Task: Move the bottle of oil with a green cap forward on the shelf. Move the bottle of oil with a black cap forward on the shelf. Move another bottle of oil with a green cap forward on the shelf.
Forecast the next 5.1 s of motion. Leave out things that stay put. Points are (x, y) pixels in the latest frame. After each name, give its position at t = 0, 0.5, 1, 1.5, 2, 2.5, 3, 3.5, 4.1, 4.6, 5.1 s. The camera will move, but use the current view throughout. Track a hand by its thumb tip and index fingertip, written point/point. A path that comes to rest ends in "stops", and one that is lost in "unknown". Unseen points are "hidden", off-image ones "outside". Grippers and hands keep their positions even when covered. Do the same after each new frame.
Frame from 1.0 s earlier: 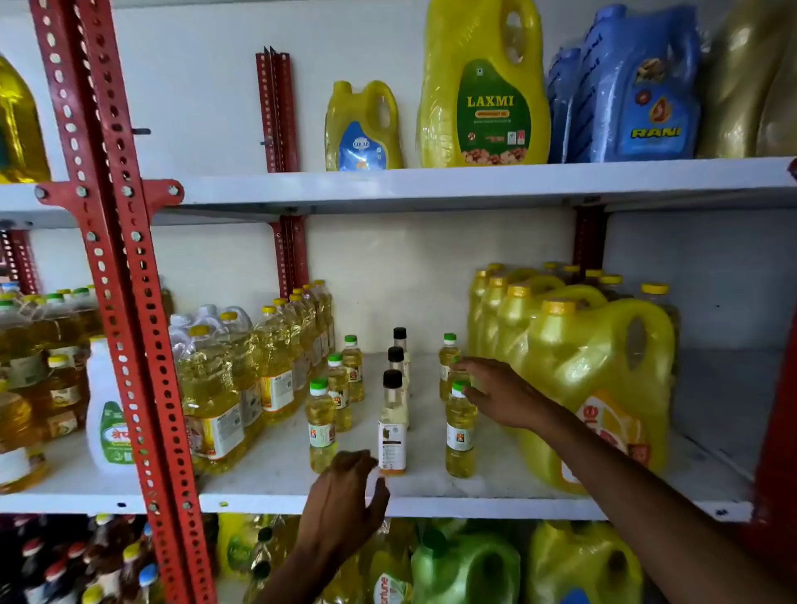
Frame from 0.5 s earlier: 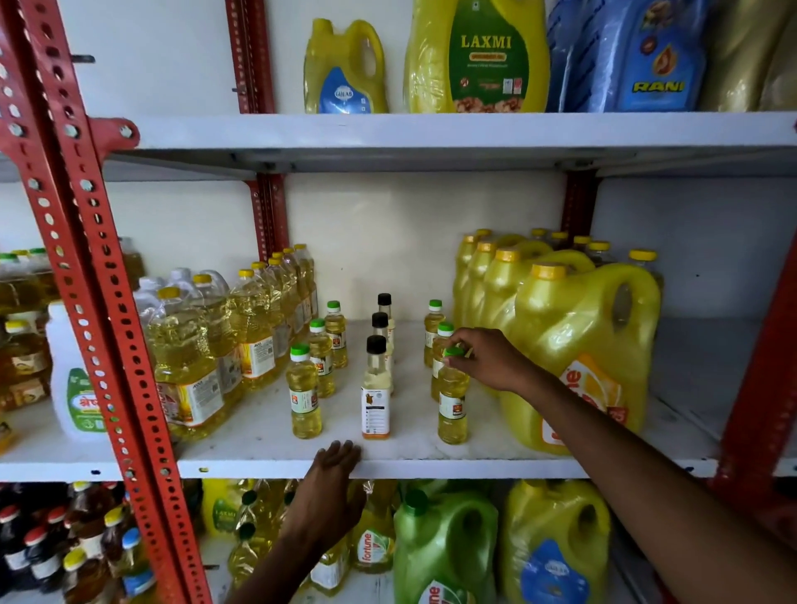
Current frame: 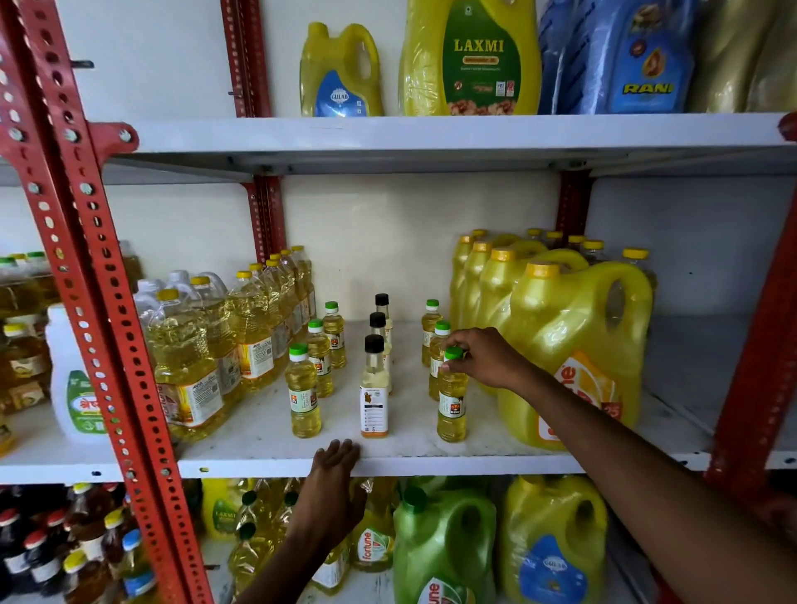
small green-capped oil bottle: (452, 397) (449, 406) (448, 407) (435, 405) stops
small black-capped oil bottle: (374, 390) (374, 390) (374, 390) (374, 390) (365, 391) (366, 395) (370, 403) stops
left hand: (363, 481)/(357, 435) (362, 482)/(356, 435) (363, 483)/(357, 437) (334, 481)/(333, 435) (331, 478)/(332, 433) (330, 481)/(331, 433) (333, 485)/(332, 436) (335, 481)/(332, 434) (247, 479)/(248, 434) stops
right hand: (444, 370)/(442, 350) (441, 374)/(441, 357) (440, 377)/(441, 356) (377, 350)/(365, 322) (354, 352)/(364, 343) (359, 367)/(362, 348) (361, 373)/(362, 354) (363, 373)/(362, 353) (301, 356)/(281, 341) (281, 354)/(286, 346) (280, 371)/(280, 360)

